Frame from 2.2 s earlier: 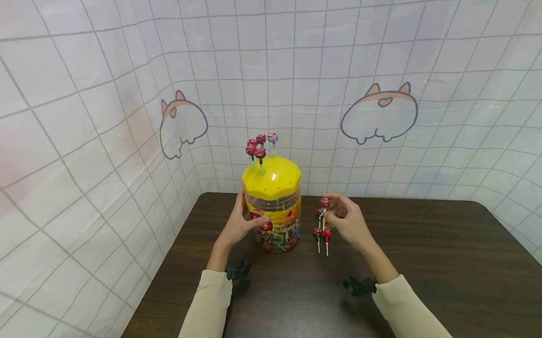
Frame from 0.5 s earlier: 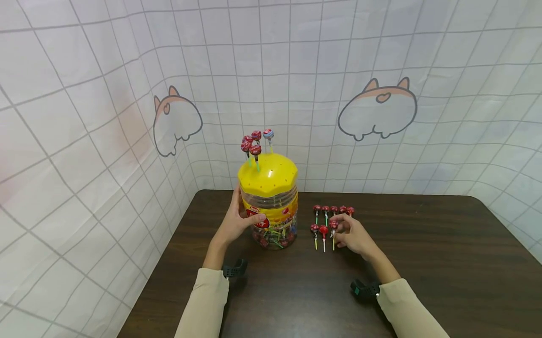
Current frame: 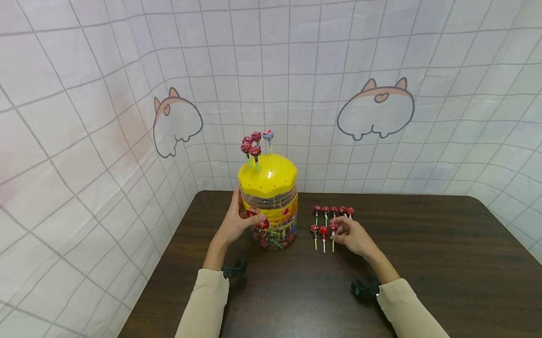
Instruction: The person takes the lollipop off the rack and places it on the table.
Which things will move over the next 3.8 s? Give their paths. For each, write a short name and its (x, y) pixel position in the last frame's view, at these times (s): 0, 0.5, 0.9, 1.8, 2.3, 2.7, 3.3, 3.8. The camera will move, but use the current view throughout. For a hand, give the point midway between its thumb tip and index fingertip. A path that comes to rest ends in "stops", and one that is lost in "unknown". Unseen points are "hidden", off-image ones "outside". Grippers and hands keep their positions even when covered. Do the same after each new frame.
right hand: (328, 227) (328, 228) (329, 230) (334, 218) (316, 198) (281, 175) (260, 155) (257, 154)

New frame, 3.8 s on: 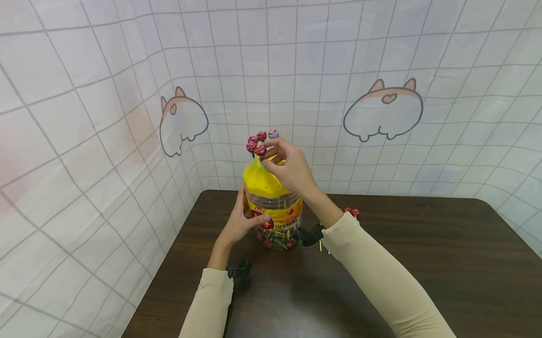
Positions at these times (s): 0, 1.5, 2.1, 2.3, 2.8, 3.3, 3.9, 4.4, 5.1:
red lollipop with green stick: (260, 152) (298, 166) (337, 186) (345, 193) (350, 201) (351, 204) (351, 212) (350, 223) (349, 229)
right hand: (263, 154) (295, 168) (332, 188) (339, 194) (345, 201) (348, 205) (346, 213) (344, 223) (343, 228)

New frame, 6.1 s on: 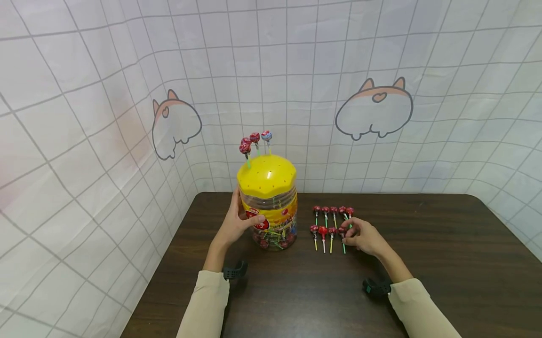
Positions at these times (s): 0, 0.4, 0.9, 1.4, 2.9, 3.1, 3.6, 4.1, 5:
red lollipop with green stick: (245, 150) (245, 150) (245, 150) (245, 150) (246, 143) (249, 140) (262, 150) (279, 161) (336, 195)
right hand: (339, 231) (342, 222) (317, 195) (271, 162) (248, 143) (250, 141) (261, 152) (278, 163) (331, 194)

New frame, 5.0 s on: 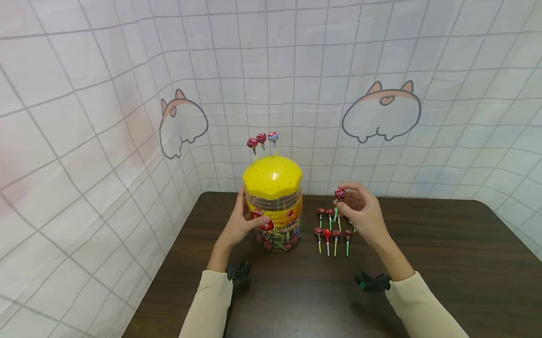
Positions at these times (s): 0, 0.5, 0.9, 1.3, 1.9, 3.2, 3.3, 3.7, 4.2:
red lollipop with green stick: (340, 196) (351, 207) (353, 214) (357, 219) (359, 228) (357, 237) stops
right hand: (333, 195) (344, 206) (347, 213) (351, 216) (353, 225) (353, 235) (353, 235) (353, 235) (356, 227)

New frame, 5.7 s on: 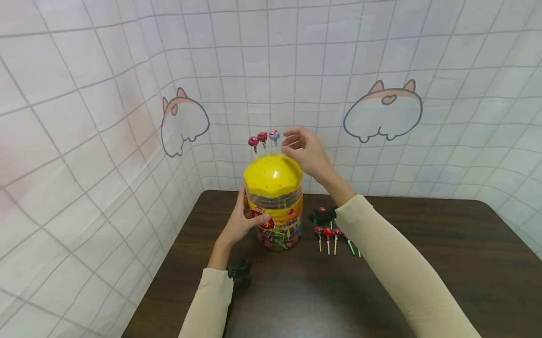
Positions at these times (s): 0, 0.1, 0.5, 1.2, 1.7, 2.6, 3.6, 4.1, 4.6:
blue lollipop with yellow stick: (274, 137) (274, 137) (275, 135) (283, 127) (305, 148) (360, 199) (371, 220) (368, 232) (366, 234)
right hand: (282, 143) (280, 142) (274, 138) (281, 128) (301, 149) (352, 198) (363, 218) (361, 229) (359, 233)

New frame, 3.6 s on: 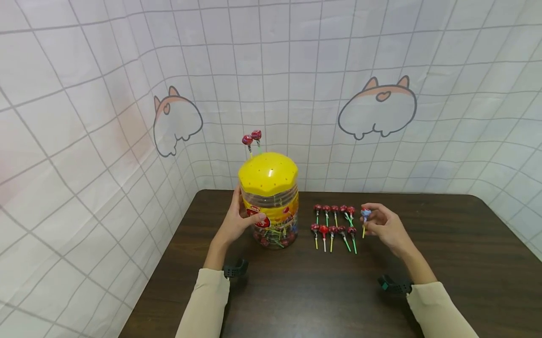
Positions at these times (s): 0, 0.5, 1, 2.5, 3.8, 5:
blue lollipop with yellow stick: (365, 215) (362, 226) (360, 229) stops
red lollipop with green stick: (256, 136) (256, 136) (256, 136) (256, 136) (259, 128) (342, 172)
right hand: (357, 213) (356, 224) (354, 228) (347, 194) (259, 130) (335, 172)

